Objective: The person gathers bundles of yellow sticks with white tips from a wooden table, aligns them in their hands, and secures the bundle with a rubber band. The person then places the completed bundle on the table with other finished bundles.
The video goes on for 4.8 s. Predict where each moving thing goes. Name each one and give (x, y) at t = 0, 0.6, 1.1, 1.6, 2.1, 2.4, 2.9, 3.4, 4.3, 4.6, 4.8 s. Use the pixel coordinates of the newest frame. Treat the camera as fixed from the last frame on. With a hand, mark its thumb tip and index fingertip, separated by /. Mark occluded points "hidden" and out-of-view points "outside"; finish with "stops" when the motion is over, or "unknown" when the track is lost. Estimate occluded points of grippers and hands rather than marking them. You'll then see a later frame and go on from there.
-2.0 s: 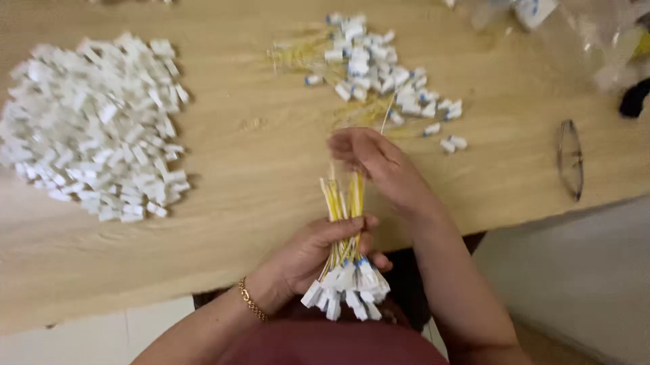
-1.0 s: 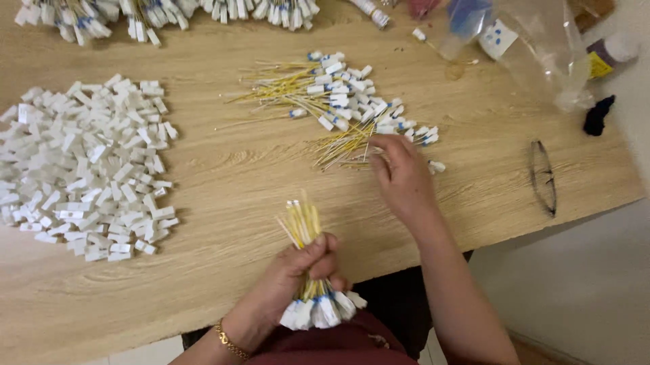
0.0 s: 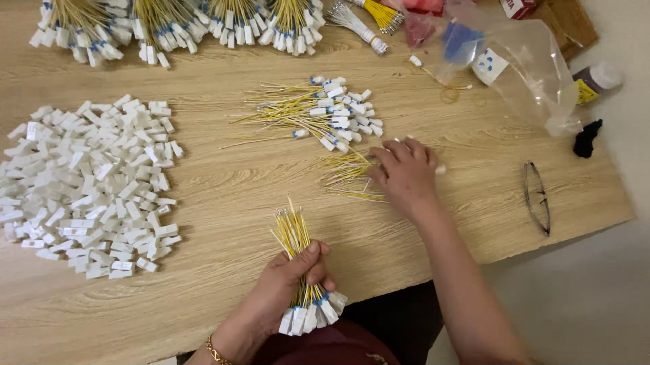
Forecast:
large bundle of yellow sticks with white tips: (305, 274) (314, 279) (315, 280) (318, 283) (317, 283) (316, 284) (317, 283) (318, 285) (311, 270) (340, 218) (345, 220)
small bunch of yellow sticks with white tips: (366, 170) (374, 179) (383, 175) (382, 172) (402, 159) (437, 129) (458, 126) (467, 129) (458, 136) (388, 183) (364, 207)
left hand: (316, 248)/(327, 252) (326, 251)/(338, 257) (329, 253)/(339, 261) (331, 257)/(341, 263) (330, 255)/(340, 262) (330, 253)/(340, 263) (331, 256)/(340, 263) (332, 258)/(342, 264) (327, 243)/(339, 250) (347, 216)/(342, 225) (345, 227)/(351, 181)
right hand: (370, 169)/(372, 154) (355, 167)/(365, 163) (434, 124)/(431, 123) (383, 181)/(387, 153) (397, 156)/(409, 167) (431, 122)/(431, 133) (444, 117)/(444, 115) (468, 110)/(462, 113) (476, 103)/(458, 107) (370, 174)/(346, 161) (331, 213)/(329, 181)

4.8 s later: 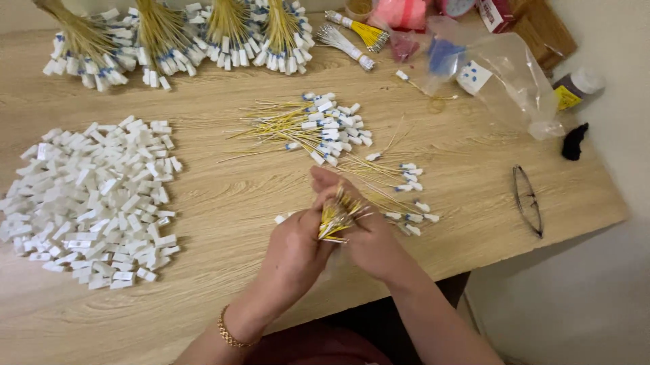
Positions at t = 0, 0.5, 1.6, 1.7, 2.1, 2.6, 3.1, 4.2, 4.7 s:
large bundle of yellow sticks with white tips: (332, 225) (281, 232) (284, 256) (283, 257) (287, 261) (285, 266) stops
small bunch of yellow sticks with white tips: (396, 201) (396, 201) (389, 200) (390, 202) (388, 203) (394, 193) (397, 188) (433, 152) (410, 163)
left hand: (334, 233)/(337, 189) (285, 204)/(301, 211) (284, 226)/(297, 230) (284, 227)/(295, 231) (290, 231)/(302, 234) (288, 235)/(298, 239) (291, 235)/(303, 238) stops
right hand: (318, 218)/(315, 188) (390, 138)/(390, 133) (378, 181)/(385, 163) (376, 197)/(386, 161) (370, 213)/(378, 191) (390, 186)/(398, 184) (376, 206)/(379, 189) (431, 133)/(418, 138) (414, 142)/(405, 145)

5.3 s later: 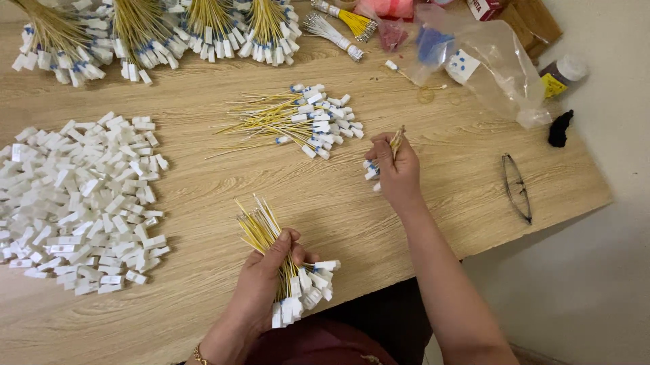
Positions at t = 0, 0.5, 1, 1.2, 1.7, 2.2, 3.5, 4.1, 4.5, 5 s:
large bundle of yellow sticks with white tips: (282, 265) (284, 265) (290, 239) (323, 214) (308, 223) (318, 308) (265, 227) (259, 229) stops
small bunch of yellow sticks with white tips: (385, 157) (395, 156) (388, 165) (341, 196) hidden hidden hidden hidden hidden hidden
left hand: (286, 234)/(298, 237) (288, 235)/(300, 238) (299, 218)/(314, 214) (328, 213)/(330, 206) (312, 214)/(325, 217) (327, 279)/(341, 285) (242, 191)/(254, 203) (242, 197)/(255, 204) (227, 198)/(246, 204) (229, 198)/(247, 206)
right hand: (379, 142)/(375, 142) (400, 130)/(392, 131) (389, 134)/(366, 145) (328, 183)/(307, 188) (306, 204)/(298, 172) (302, 201)/(273, 196) (290, 249)/(286, 220) (280, 244)/(274, 229) (284, 229)/(295, 209) (281, 236)/(288, 225)

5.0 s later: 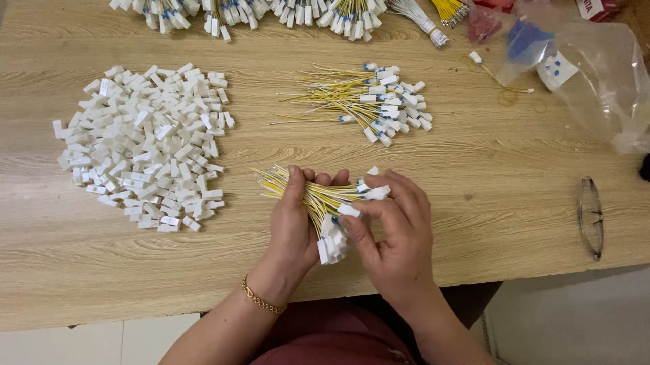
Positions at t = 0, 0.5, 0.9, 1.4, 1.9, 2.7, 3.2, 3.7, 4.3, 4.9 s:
large bundle of yellow sticks with white tips: (321, 201) (314, 206) (311, 209) (301, 214) (302, 215) (309, 221) (310, 230) (313, 230) (323, 234) (331, 242)
small bunch of yellow sticks with white tips: (366, 120) (366, 120) (366, 120) (366, 120) (365, 108) (364, 105) (379, 106) (387, 119) (431, 126) (489, 117)
left hand: (295, 167)/(310, 178) (292, 169)/(304, 182) (290, 171)/(301, 185) (280, 170)/(295, 178) (288, 168)/(301, 184) (295, 178)/(308, 193) (297, 188)/(308, 201) (301, 189)/(312, 202) (311, 187)/(322, 204) (320, 197)/(332, 213)
right hand: (349, 215)/(358, 205) (382, 223)/(378, 201) (345, 245)/(350, 201) (386, 183)/(386, 157) (342, 132)/(340, 118) (353, 125)/(366, 100) (379, 106)/(384, 98) (385, 108)/(383, 114) (426, 94)/(420, 96) (483, 89)/(476, 85)

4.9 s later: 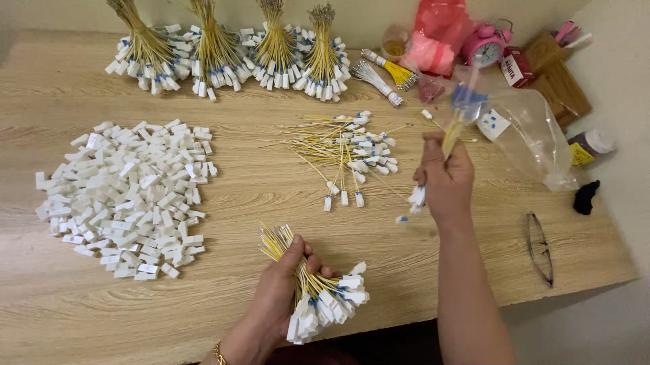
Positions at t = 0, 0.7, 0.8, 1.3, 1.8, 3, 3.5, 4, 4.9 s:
large bundle of yellow sticks with white tips: (310, 281) (315, 286) (315, 285) (314, 287) (315, 287) (310, 274) (287, 270) (289, 269) (299, 277)
small bunch of yellow sticks with white tips: (437, 165) (409, 204) (409, 202) (406, 201) (405, 200) hidden hidden hidden hidden
small bunch of yellow sticks with white tips: hidden hidden hidden hidden hidden (345, 177) (339, 176) (349, 170) (334, 186)
left hand: (298, 238)/(310, 253) (304, 240)/(316, 257) (304, 238)/(317, 256) (305, 241)/(316, 258) (306, 242)/(317, 258) (321, 247)/(331, 246) (278, 228)/(289, 245) (286, 229)/(291, 245) (299, 238)/(303, 254)
right hand: (430, 143)/(425, 140) (420, 174)/(415, 178) (425, 171)/(409, 176) (407, 180)/(402, 182) (405, 175)/(398, 183) (341, 242)/(329, 200) (328, 167)/(355, 163) (349, 169)/(354, 159) (329, 193)/(337, 187)

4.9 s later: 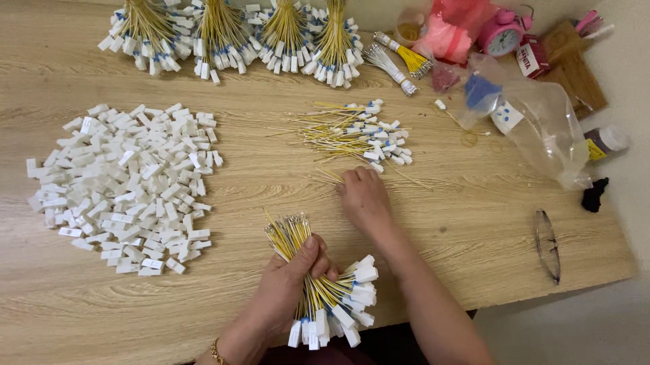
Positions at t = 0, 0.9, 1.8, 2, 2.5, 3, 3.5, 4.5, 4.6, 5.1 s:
large bundle of yellow sticks with white tips: (316, 280) (316, 282) (322, 288) (321, 289) (321, 290) (323, 284) (322, 275) (325, 287) (327, 290) (328, 293)
small bunch of yellow sticks with white tips: (345, 180) (388, 165) (388, 178) (390, 176) (419, 153) (387, 120) (361, 118) (432, 159) (414, 175) (426, 184)
left hand: (316, 239)/(320, 256) (315, 242)/(318, 259) (324, 248)/(327, 263) (322, 247)/(327, 261) (323, 250)/(327, 265) (327, 246)/(329, 266) (325, 240)/(327, 256) (328, 246)/(332, 261) (333, 249)/(336, 266) (333, 251)/(338, 266)
right hand: (340, 187)/(348, 181) (387, 174)/(381, 164) (390, 184)/(392, 178) (390, 186)/(394, 185) (415, 132)/(410, 143) (376, 130)/(387, 108) (358, 124)/(369, 123) (434, 143)/(412, 156) (413, 159)/(403, 164) (439, 158)/(424, 160)

